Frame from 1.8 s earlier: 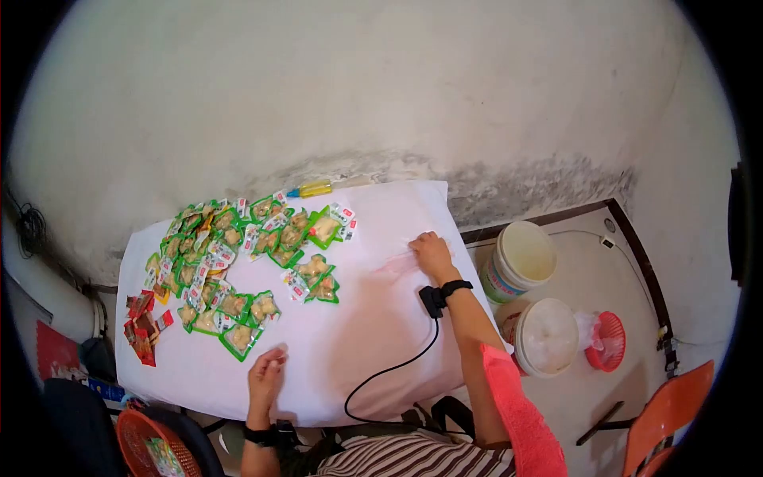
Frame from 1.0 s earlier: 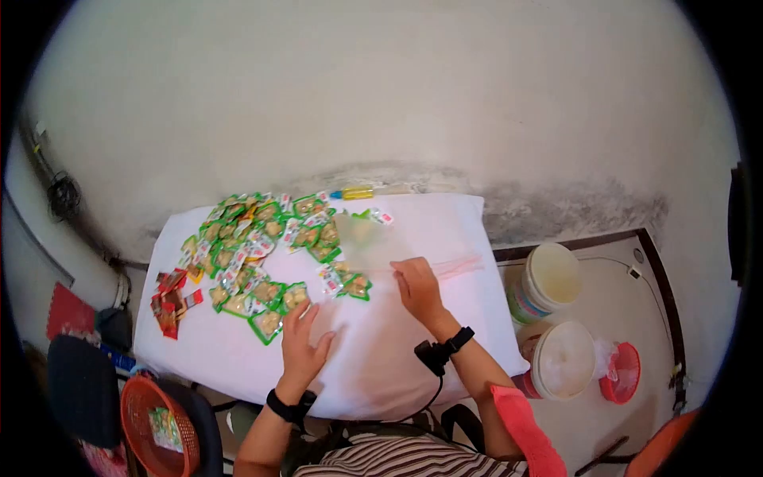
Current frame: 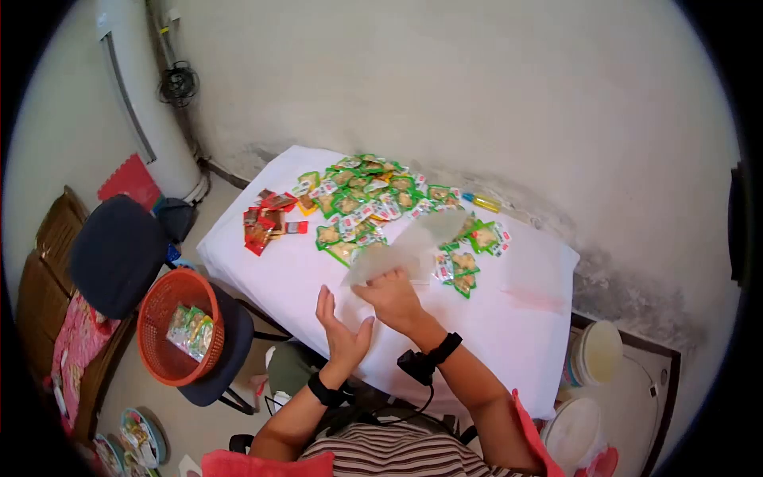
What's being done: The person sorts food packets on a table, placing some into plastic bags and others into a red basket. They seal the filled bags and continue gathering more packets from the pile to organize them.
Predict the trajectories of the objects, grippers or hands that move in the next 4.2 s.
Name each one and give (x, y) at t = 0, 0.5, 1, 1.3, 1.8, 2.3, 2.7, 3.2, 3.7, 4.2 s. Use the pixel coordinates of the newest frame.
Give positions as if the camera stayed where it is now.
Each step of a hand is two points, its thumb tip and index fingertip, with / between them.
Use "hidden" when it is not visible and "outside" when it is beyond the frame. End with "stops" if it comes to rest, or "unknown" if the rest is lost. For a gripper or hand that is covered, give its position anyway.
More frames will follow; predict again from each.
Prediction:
clear zip plastic bag: (399, 248) (355, 259) (343, 282) (327, 292) (336, 278) (334, 299) (345, 314) (366, 292) (369, 305) (352, 306)
green packet of pale food: (343, 252) (343, 252) (343, 252) (343, 252) (343, 252) (362, 248) (475, 278) (412, 347) (392, 319) (374, 315)
green snack packet: (370, 280) (370, 280) (370, 280) (370, 280) (400, 252) (405, 256) stops
green snack packet: (380, 252) (380, 252) (380, 252) (379, 251) (405, 231) stops
green snack packet: (407, 269) (407, 269) (407, 269) (408, 264) (436, 258) stops
left hand: (369, 314)/(338, 290) (322, 317)/(298, 299) (332, 317)/(334, 310) (294, 312)/(294, 302) (324, 326)/(328, 312) (291, 317)/(292, 305) (292, 315)/(291, 296) (369, 333)/(370, 314) (374, 340)/(380, 322) (352, 343)/(360, 330)
right hand: (369, 295)/(358, 287) (359, 306)/(356, 302) (353, 312)/(350, 306) (376, 289)/(387, 259) (390, 264)/(396, 249) (376, 252)/(382, 248) (492, 282)/(495, 275) (433, 341)/(429, 332) (411, 324)/(407, 313) (396, 326)/(404, 313)

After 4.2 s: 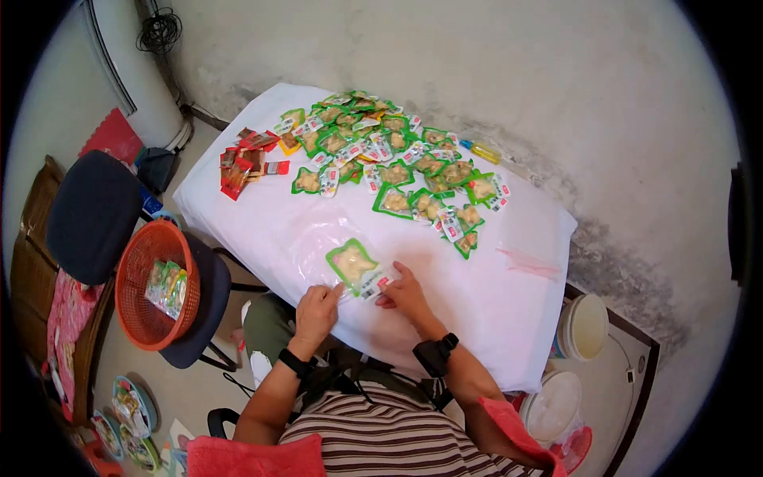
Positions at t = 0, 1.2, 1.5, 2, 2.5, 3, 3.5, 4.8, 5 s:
clear zip plastic bag: (334, 256) (348, 243) (349, 244) (336, 248) (337, 248) (339, 245) (341, 235) (352, 250) (352, 249)
green packet of pale food: (358, 267) (355, 242) (361, 248) (356, 242) (356, 226) stops
left hand: (333, 298)/(342, 283) (365, 288)/(365, 263) (360, 290)/(356, 263) (361, 312)/(353, 285) (361, 312)/(353, 288) (366, 313)/(363, 288) (343, 291)/(343, 282) (346, 299)/(346, 290) (346, 301)/(346, 293)
right hand: (382, 280)/(392, 265) (381, 276)/(379, 273) (379, 284)/(380, 274) (359, 279)/(360, 265) (370, 256)/(371, 249) (373, 244)/(372, 239) (376, 180)/(378, 182) (465, 275)/(466, 266) (466, 268)/(477, 261)

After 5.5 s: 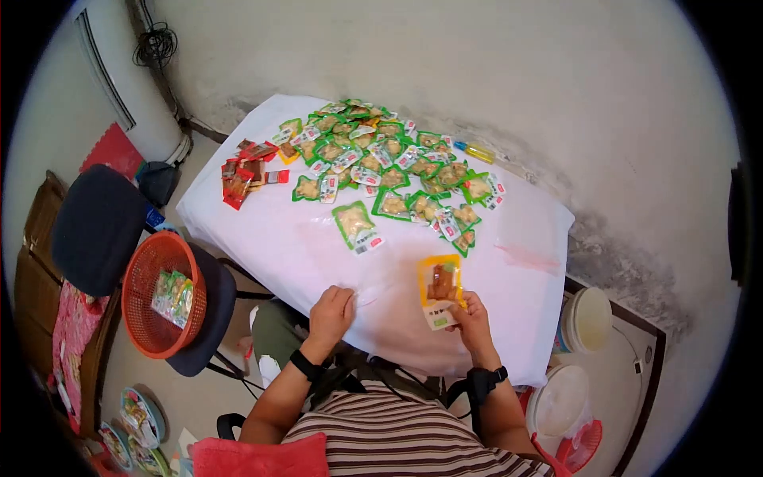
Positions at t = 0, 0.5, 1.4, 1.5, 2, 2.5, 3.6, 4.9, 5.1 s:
clear zip plastic bag: (349, 254) (341, 250) (337, 251) (338, 250) (337, 244) (346, 246) (353, 256) (347, 255) (345, 253)
yellow packet of brown food: (441, 290) (371, 288) (325, 247) (322, 242) (320, 233) (315, 238) stops
green snack packet: (459, 218) (459, 218) (459, 218) (459, 218) (459, 218) (460, 218) (425, 295) (351, 267) (347, 265)
left hand: (352, 296)/(351, 292) (349, 296)/(349, 291) (343, 293)/(343, 289) (341, 295)/(341, 291) (337, 291)/(339, 287) (338, 296)/(336, 281) (365, 282)/(365, 279) (357, 295)/(358, 283) (356, 298)/(358, 288)
right hand: (449, 302)/(452, 294) (388, 292)/(388, 285) (352, 281)/(341, 262) (348, 278)/(339, 259) (338, 268)/(333, 253) (453, 230)/(467, 214) (450, 296)/(445, 284) (363, 292)/(357, 283) (361, 280)/(354, 281)

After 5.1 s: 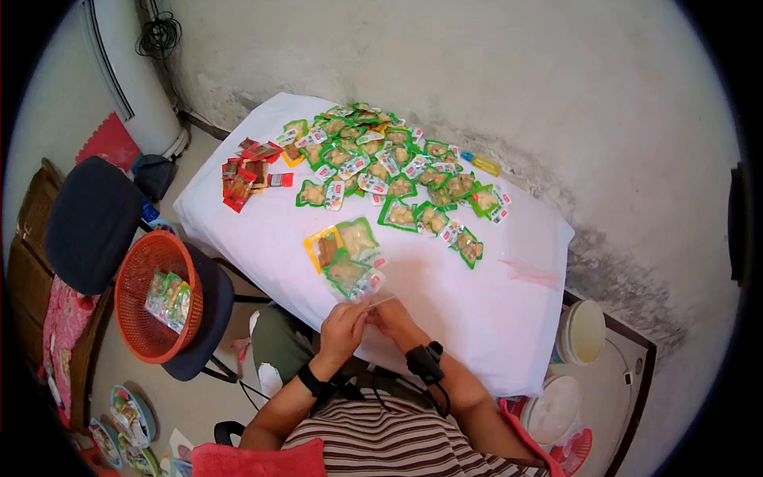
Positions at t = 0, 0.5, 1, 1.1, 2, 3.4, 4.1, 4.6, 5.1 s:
green snack packet: (353, 275) (341, 273) (332, 256) stops
green snack packet: (464, 243) (464, 243) (464, 243) (464, 243) (468, 238) (452, 294) (357, 256) (361, 248) (362, 241)
left hand: (364, 311)/(366, 301) (363, 313)/(364, 303) (360, 312)/(361, 303) (358, 313)/(360, 304) (349, 313)/(354, 298) (380, 290)/(379, 286) (374, 297)/(375, 290) (375, 295)/(379, 288) (370, 316)/(371, 299)
right hand: (366, 292)/(359, 291) (352, 290)/(351, 296) (340, 274)/(341, 287) (341, 273)/(342, 287) (463, 255)/(473, 236) (465, 300)/(467, 290) (373, 286)/(375, 264) (372, 286)/(375, 269) (384, 312)/(385, 283)

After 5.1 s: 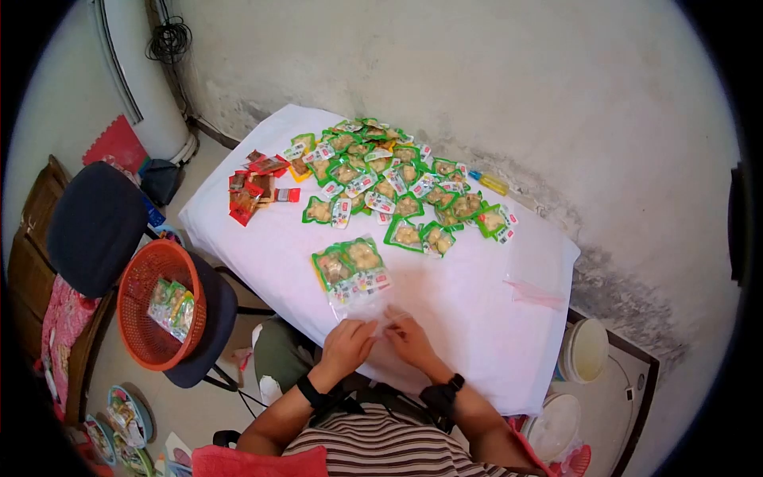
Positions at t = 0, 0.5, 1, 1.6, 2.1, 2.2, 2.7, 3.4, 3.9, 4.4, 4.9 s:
clear zip plastic bag: (356, 283) (357, 289) (366, 295) (382, 252) (365, 241) (364, 272) (368, 279) (365, 281) (353, 285) (359, 282) (363, 284)
green snack packet: (335, 272) (335, 272) (341, 282) (360, 272) (343, 267) stops
green snack packet: (367, 261) (367, 261) (377, 276) (402, 266) (378, 258) (373, 256) stops
green snack packet: (324, 211) (324, 211) (324, 211) (324, 211) (324, 211) (324, 211) (324, 211) (324, 211) (320, 208) (380, 215) (400, 329)
left hand: (373, 337)/(375, 320) (345, 344)/(350, 335) (330, 336)/(333, 332) (323, 206)/(322, 203) (315, 264)/(316, 261) (334, 308)/(333, 305) (384, 322)/(382, 318) (382, 311)/(377, 310) (377, 336)/(378, 332) (372, 327)/(369, 324) (376, 322)/(379, 315)
right hand: (387, 331)/(389, 304) (413, 318)/(403, 307) (419, 317)/(417, 313) (435, 203)/(433, 201) (421, 236)/(420, 235) (420, 272)/(419, 269) (426, 300)/(424, 296) (424, 301)/(422, 294) (326, 229)/(322, 203) (398, 217)/(393, 208) (413, 330)/(404, 322)

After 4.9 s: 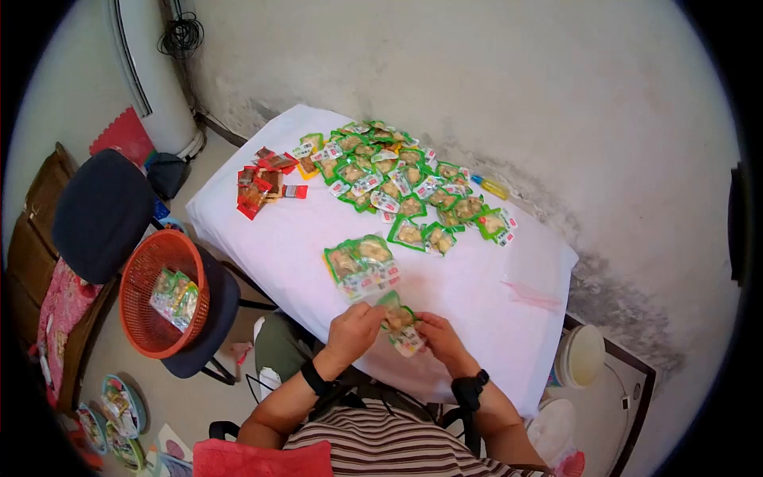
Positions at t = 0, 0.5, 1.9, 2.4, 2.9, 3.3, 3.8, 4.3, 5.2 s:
clear zip plastic bag: (367, 277) (366, 274) (371, 273) (371, 274) (368, 275) (373, 263) (385, 292) (387, 297) (389, 302)
green snack packet: (401, 324) (371, 286) (369, 262) (365, 261) (363, 262) (365, 260) (380, 301) (383, 305) (384, 309)
left hand: (378, 314)/(381, 307) (381, 320)/(384, 315) (359, 323)/(366, 306) (337, 288)/(338, 282) (339, 305)/(337, 295) (332, 251)/(334, 244) (336, 253)/(338, 245) (338, 256)/(340, 250) (344, 281)/(330, 277)
right hand: (413, 325)/(405, 318) (385, 292)/(382, 280) (420, 303)/(414, 287) (404, 313)/(405, 295) (407, 303)/(405, 301) (415, 256)/(411, 258) (428, 247)/(428, 249) (418, 278)/(418, 267) (428, 272)/(432, 270)

